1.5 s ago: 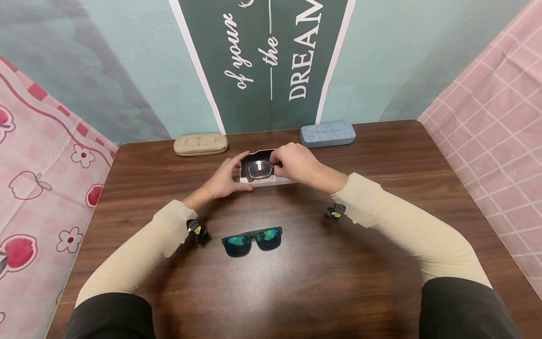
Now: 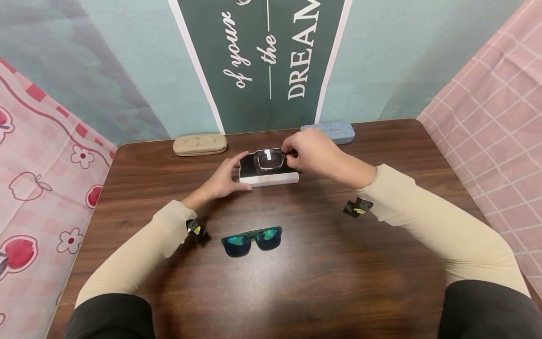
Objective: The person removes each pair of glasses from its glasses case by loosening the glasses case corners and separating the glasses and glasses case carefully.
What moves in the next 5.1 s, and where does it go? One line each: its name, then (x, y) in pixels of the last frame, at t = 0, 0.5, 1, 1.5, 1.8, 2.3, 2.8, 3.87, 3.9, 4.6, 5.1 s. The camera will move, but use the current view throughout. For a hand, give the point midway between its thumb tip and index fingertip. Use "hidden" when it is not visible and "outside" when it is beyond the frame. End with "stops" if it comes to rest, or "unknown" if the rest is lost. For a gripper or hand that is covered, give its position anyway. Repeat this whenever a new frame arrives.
brown sunglasses: (286, 157) (297, 173) (311, 187) (317, 202) (319, 212) (319, 221) (318, 228) stops
right hand: (296, 157) (310, 172) (325, 186) (333, 200) (332, 211) (333, 220) (330, 226) (325, 230) (325, 229) (322, 226) (321, 216)

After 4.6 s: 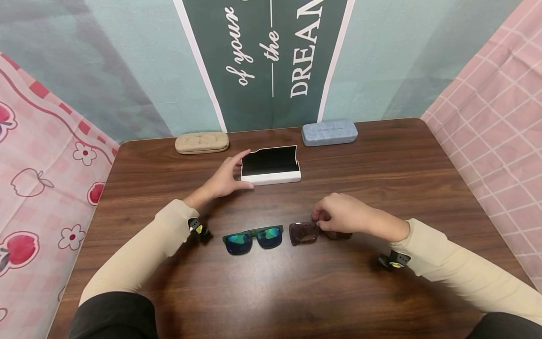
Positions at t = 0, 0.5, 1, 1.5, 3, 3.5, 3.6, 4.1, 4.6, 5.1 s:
right hand: (325, 225) (323, 214) (320, 193) (311, 180) (286, 146) (293, 144) (294, 145) (294, 147) (294, 151) (296, 156)

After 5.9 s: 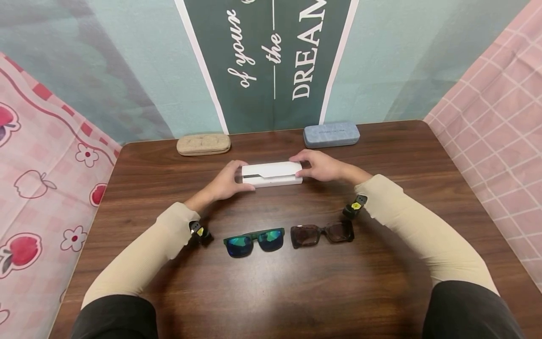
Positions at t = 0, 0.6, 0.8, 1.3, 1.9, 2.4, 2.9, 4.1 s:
white glasses case: (272, 173) (271, 175) (272, 175) (272, 175) (273, 175) (274, 173) (285, 169) (316, 158)
left hand: (255, 178) (256, 178) (255, 178) (260, 174) (258, 174) (260, 172) (271, 168) (302, 159)
right hand: (298, 168) (298, 171) (297, 172) (297, 171) (298, 171) (301, 168) (312, 164) (344, 153)

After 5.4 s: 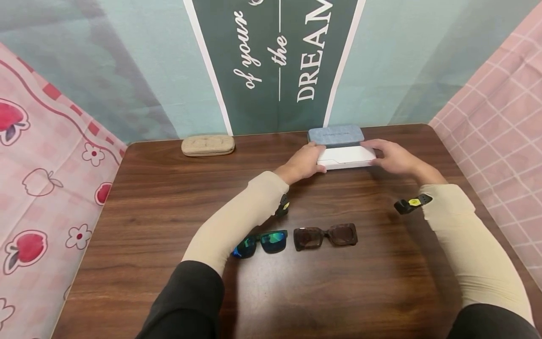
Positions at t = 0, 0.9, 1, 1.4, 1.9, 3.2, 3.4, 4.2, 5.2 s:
left hand: (332, 160) (331, 162) (331, 162) (332, 162) (333, 158) (329, 146) (324, 145) unknown
right hand: (374, 152) (372, 155) (372, 156) (371, 156) (370, 151) (347, 142) (342, 142) (321, 140) (297, 140)

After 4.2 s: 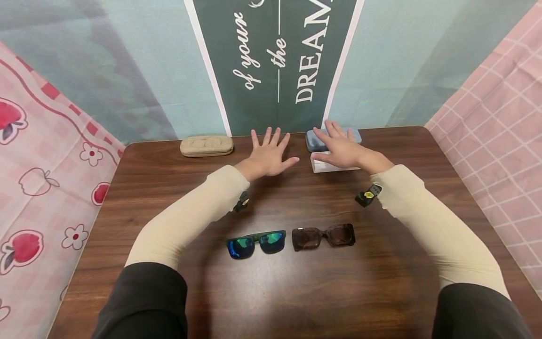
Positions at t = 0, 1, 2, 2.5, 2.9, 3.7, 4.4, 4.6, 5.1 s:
right hand: (319, 141) (295, 141) (277, 143) unknown

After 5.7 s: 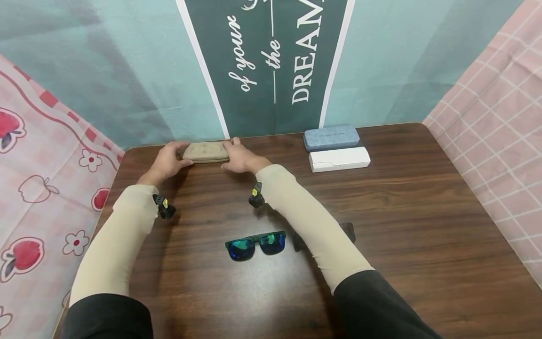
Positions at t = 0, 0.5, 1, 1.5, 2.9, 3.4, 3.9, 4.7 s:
beige glasses case: (205, 152) (209, 158) (214, 161) (222, 164) (256, 165) (265, 170) (271, 171) (271, 172)
left hand: (193, 151) (199, 156) (205, 163) (211, 167) (245, 169) (255, 173) (262, 173) (261, 176)
right hand: (225, 152) (230, 157) (235, 158) (242, 162) (277, 163) (287, 167) (293, 169) (294, 170)

